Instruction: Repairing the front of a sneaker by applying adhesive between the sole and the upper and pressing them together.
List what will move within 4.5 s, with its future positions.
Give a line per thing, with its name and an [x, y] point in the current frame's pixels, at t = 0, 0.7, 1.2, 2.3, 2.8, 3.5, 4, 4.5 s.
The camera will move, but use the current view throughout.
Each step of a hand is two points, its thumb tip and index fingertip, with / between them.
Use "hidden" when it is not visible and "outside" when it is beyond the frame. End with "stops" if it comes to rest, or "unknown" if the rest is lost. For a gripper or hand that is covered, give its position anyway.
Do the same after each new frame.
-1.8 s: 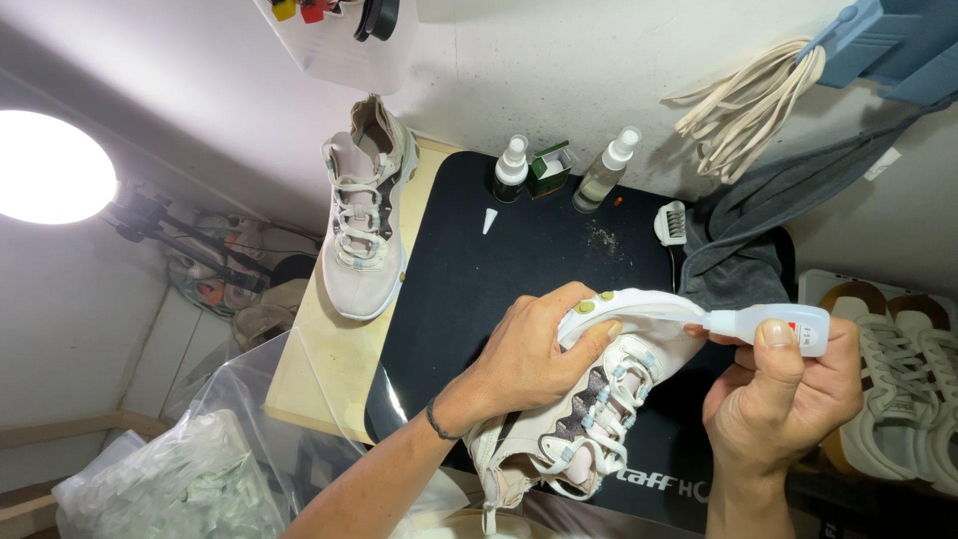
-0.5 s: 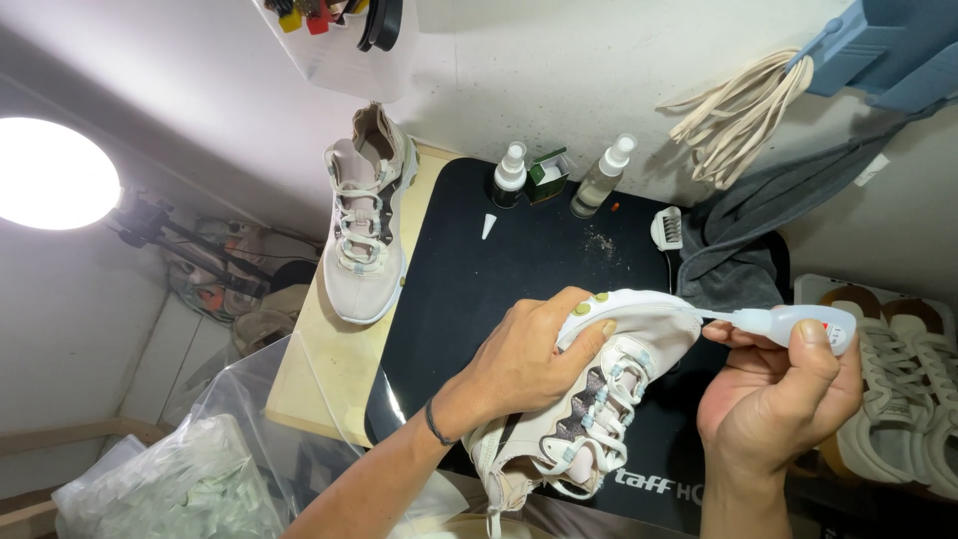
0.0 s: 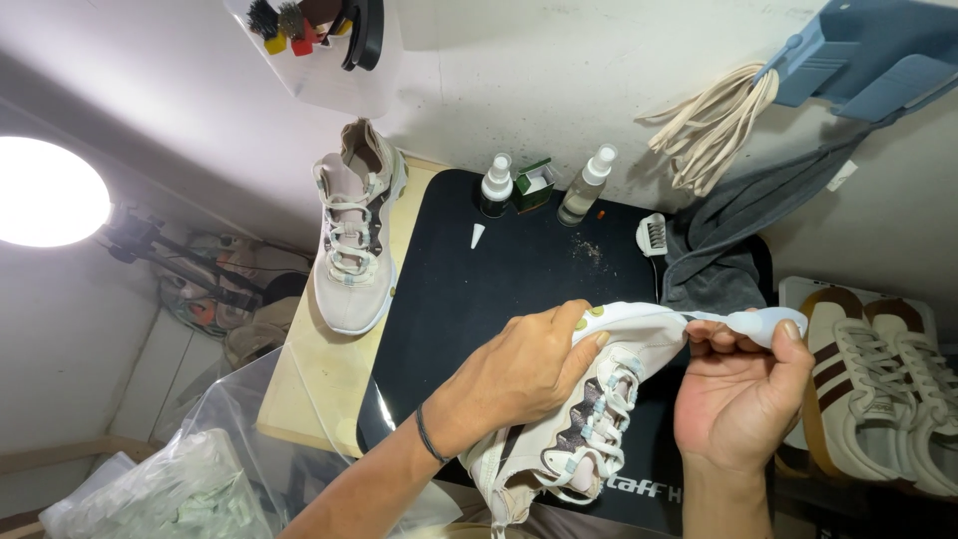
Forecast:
left hand: [599, 338]/[577, 340] [614, 364]/[596, 354] [612, 367]/[603, 349] [582, 352]/[572, 334] [586, 315]/[569, 311] [606, 285]/[596, 296] [599, 295]/[603, 289] [609, 309]/[607, 298]
right hand: [782, 330]/[743, 333] [758, 321]/[721, 325] [761, 318]/[721, 321] [705, 282]/[685, 282] [711, 257]/[688, 258] [730, 268]/[709, 259] [722, 274]/[696, 260] [716, 273]/[693, 262]

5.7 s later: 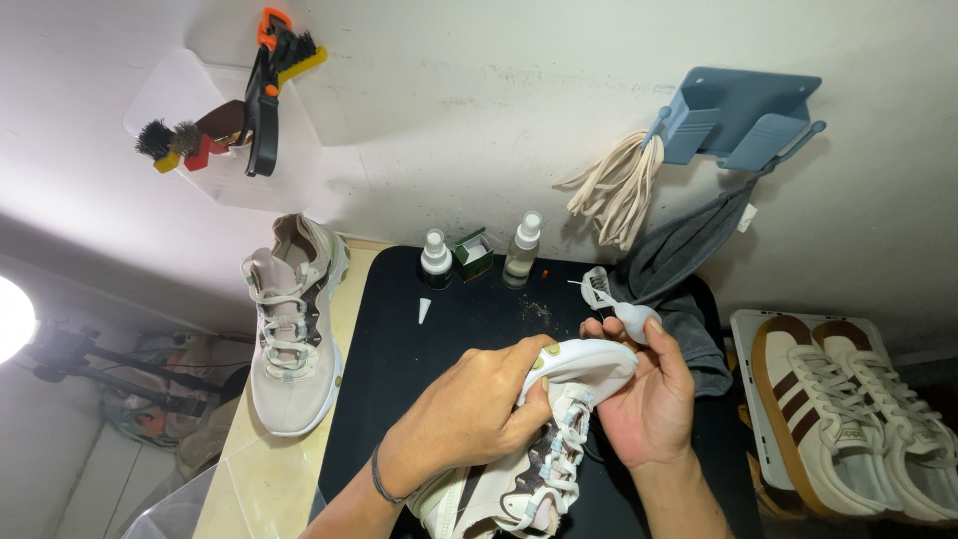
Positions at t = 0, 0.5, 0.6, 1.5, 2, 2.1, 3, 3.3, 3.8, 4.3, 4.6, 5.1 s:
left hand: [542, 386]/[549, 370] [545, 387]/[548, 375] [545, 387]/[551, 376] [543, 388]/[551, 367] [543, 388]/[549, 375] [542, 388]/[550, 375] [545, 391]/[553, 372] [542, 390]/[554, 364] [537, 379]/[550, 360] [532, 371]/[547, 357] stops

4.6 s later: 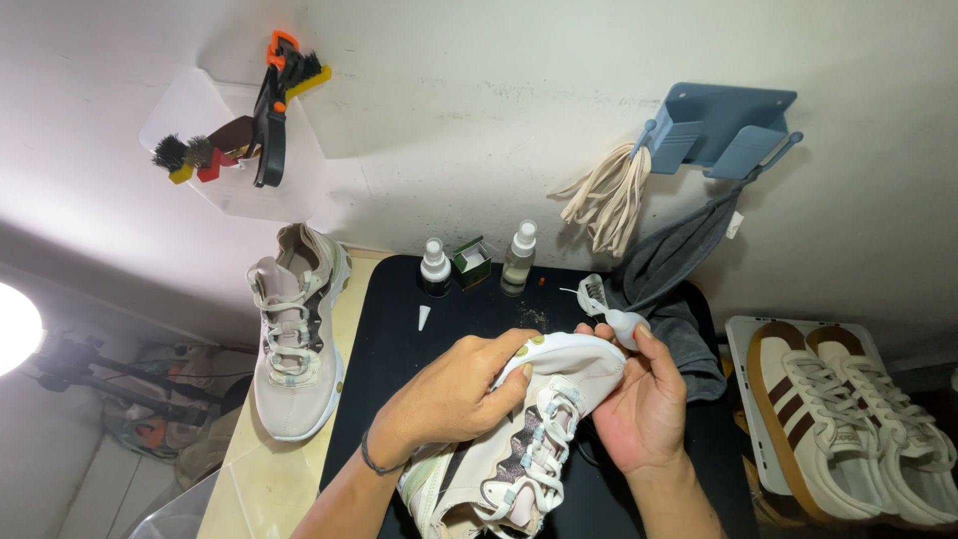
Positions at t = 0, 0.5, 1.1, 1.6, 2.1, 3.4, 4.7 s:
left hand: [527, 372]/[544, 359] [525, 371]/[542, 361] [524, 369]/[541, 360] [519, 365]/[537, 361] [523, 364]/[542, 360] [520, 365]/[537, 364] [522, 365]/[526, 374]

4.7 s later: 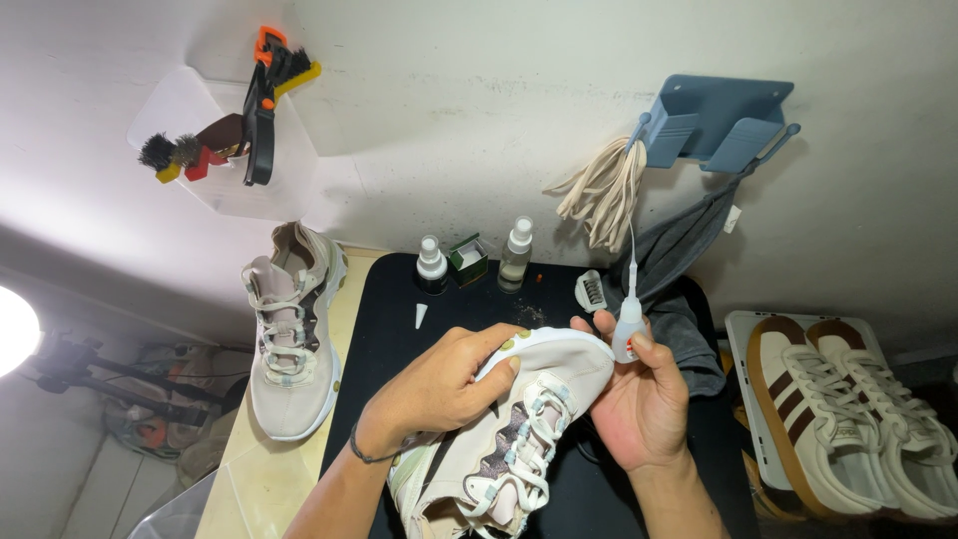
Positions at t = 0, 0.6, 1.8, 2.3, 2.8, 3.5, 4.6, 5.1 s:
left hand: [516, 362]/[521, 371] [514, 363]/[522, 373] [516, 367]/[523, 370] [520, 375]/[530, 376] [534, 395]/[552, 370] [553, 392]/[565, 377] [567, 383]/[574, 362] [560, 363]/[566, 373]

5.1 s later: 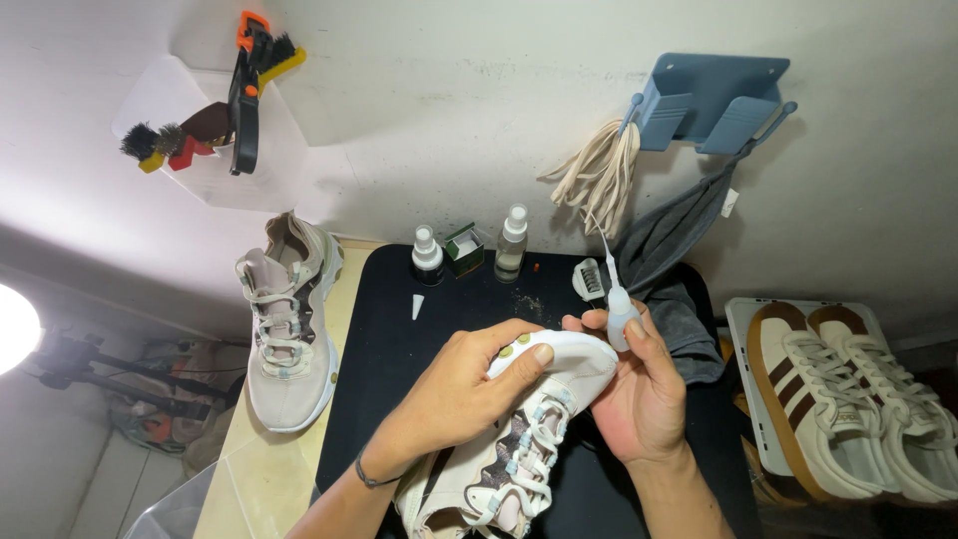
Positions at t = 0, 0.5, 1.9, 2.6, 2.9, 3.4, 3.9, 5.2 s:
left hand: [552, 349]/[559, 360] [552, 367]/[567, 354] [514, 329]/[527, 330] [511, 326]/[524, 332] [513, 326]/[521, 340] [512, 328]/[526, 331] stops
right hand: [632, 326]/[621, 310] [630, 326]/[619, 310] [672, 331]/[657, 323] [662, 332]/[655, 326] [658, 332]/[652, 326] [652, 332]/[649, 327] [658, 333]/[654, 326] [664, 344]/[665, 330]

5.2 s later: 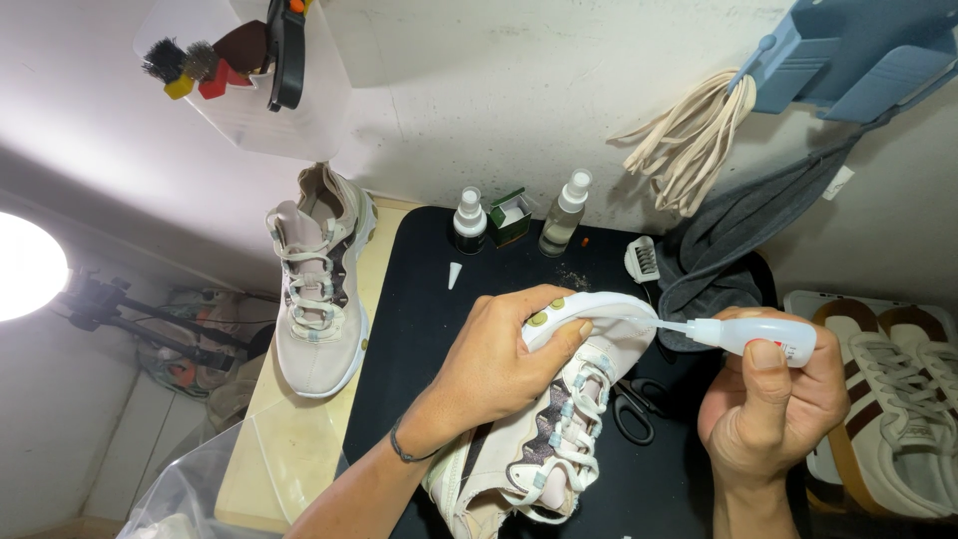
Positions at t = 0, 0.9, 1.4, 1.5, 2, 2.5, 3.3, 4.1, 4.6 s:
left hand: [585, 321]/[595, 325] [586, 321]/[588, 331] [584, 322]/[590, 330] [586, 321]/[591, 329] [588, 323]/[585, 335] [586, 322]/[592, 332] [589, 326]/[595, 331] [587, 325]/[593, 333] [589, 324]/[585, 342]
right hand: [759, 347]/[756, 329] [758, 350]/[757, 336] [756, 352]/[760, 340] [755, 352]/[759, 340] [756, 356]/[759, 342] [760, 358]/[760, 350] stops

